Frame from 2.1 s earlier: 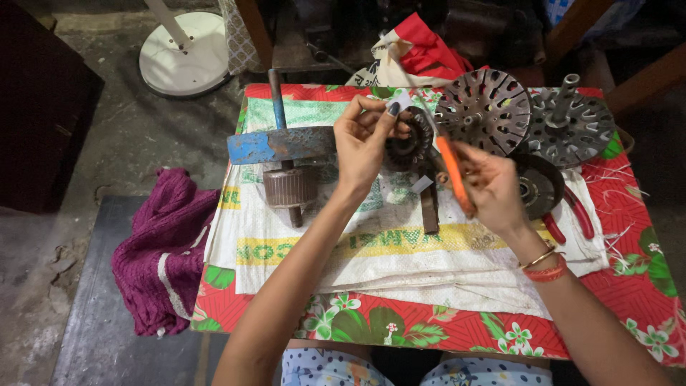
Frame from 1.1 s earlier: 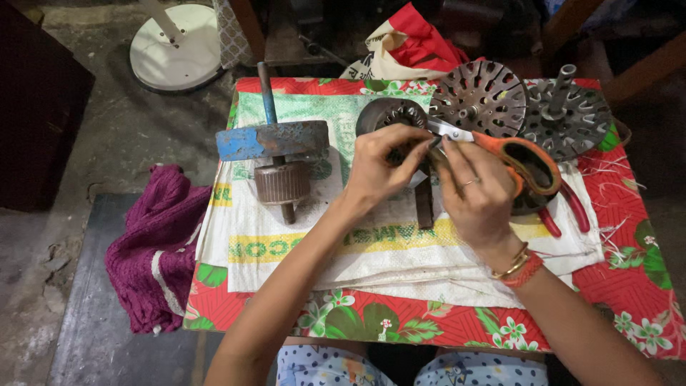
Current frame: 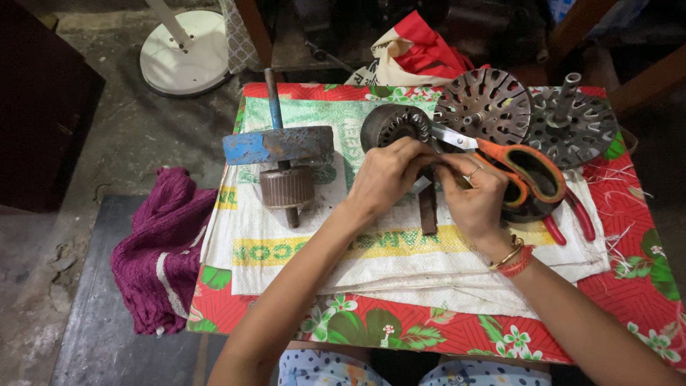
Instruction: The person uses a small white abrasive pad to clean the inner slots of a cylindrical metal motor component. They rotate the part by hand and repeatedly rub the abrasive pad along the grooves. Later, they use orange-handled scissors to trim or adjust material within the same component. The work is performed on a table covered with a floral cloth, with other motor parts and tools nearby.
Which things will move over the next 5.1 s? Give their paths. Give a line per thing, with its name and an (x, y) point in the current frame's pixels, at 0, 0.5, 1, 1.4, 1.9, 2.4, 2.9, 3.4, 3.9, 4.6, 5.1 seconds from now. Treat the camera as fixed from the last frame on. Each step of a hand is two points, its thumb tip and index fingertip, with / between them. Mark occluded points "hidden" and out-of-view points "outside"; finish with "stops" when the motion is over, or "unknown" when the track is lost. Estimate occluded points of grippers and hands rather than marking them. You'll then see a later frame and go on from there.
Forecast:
dark cylindrical slotted motor stator: (398, 130) (398, 130) (398, 130) (398, 130) (401, 136) (401, 140) stops
small white strip: (437, 153) (437, 158) (438, 163) (438, 159) (420, 169) (411, 166) stops
left hand: (427, 161)/(430, 153) (425, 159)/(429, 151) (427, 158)/(428, 155) (428, 155)/(425, 155) (395, 125)/(390, 100) (377, 126)/(384, 106) stops
right hand: (442, 166)/(443, 154) (443, 165)/(444, 154) (444, 168)/(446, 156) (451, 166)/(449, 155) (430, 175)/(431, 167) (417, 172)/(418, 170) (407, 172)/(416, 175) (411, 175)/(416, 175) (410, 170)/(417, 174) (421, 173)/(424, 167) (418, 172)/(416, 163)

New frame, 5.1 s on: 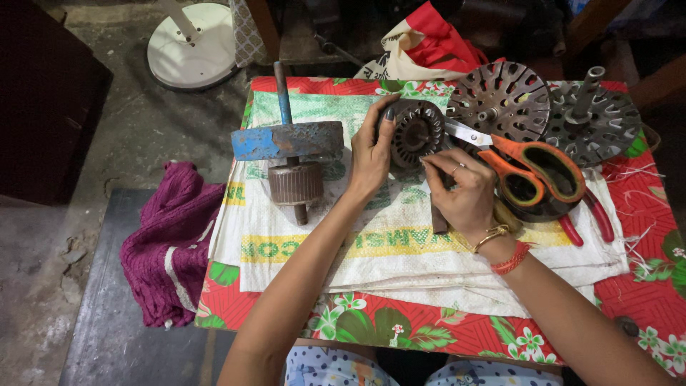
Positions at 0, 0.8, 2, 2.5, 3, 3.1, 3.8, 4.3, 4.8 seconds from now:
small white strip: hidden hidden (431, 179) (447, 151) (449, 147) (450, 146) (448, 145) (437, 152) (438, 156)
left hand: (390, 116)/(395, 97) (388, 116)/(393, 97) (399, 127)/(386, 90) (433, 165)/(446, 136) (424, 159)/(442, 136) (424, 158)/(443, 136) (420, 162)/(444, 136) (412, 130)/(405, 89) (396, 118)/(388, 96)
right hand: (429, 164)/(427, 155) (428, 163)/(427, 153) (434, 183)/(438, 172) (459, 152)/(452, 144) (449, 158)/(447, 140) (448, 157)/(447, 139) (452, 151)/(449, 142) (447, 156)/(444, 150) (444, 153)/(439, 162)

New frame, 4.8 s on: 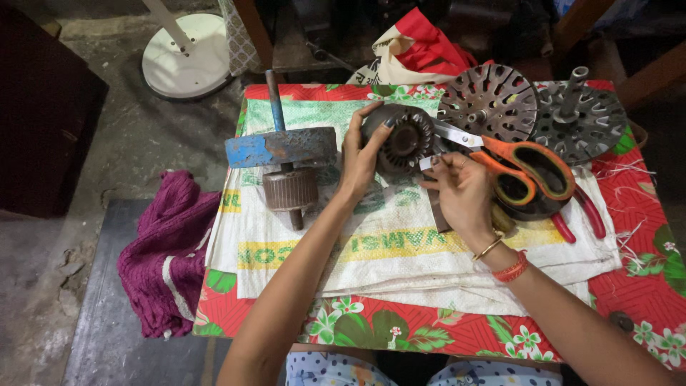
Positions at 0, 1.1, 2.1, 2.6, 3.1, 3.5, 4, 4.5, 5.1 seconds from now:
small white strip: (428, 163) (435, 146) (430, 150) (432, 154) (433, 152) (428, 159) (427, 156) (428, 159) (431, 160)
left hand: (386, 127)/(379, 106) (377, 123)/(370, 106) (418, 162)/(427, 140) (413, 160)/(421, 150) (416, 161)/(428, 144) (413, 161)/(420, 151) (414, 161)/(419, 153) stops
right hand: (434, 160)/(430, 169) (443, 150)/(436, 154) (435, 156)/(436, 156) (429, 161)/(429, 150) (432, 159)/(433, 151) (430, 165)/(433, 152) (430, 162)/(433, 155) stops

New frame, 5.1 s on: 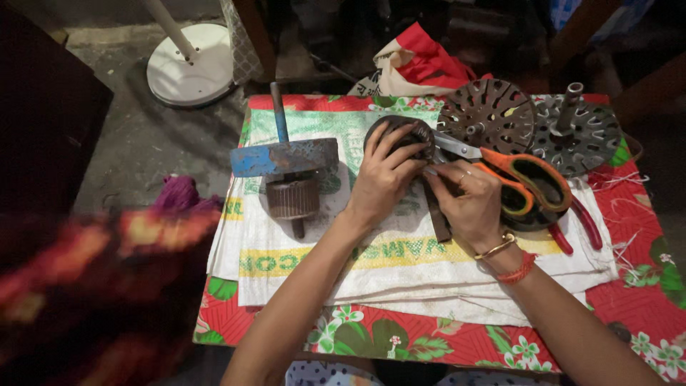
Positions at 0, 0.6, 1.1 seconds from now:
left hand: (415, 174)/(422, 164) (414, 174)/(424, 160) (420, 186)/(432, 151)

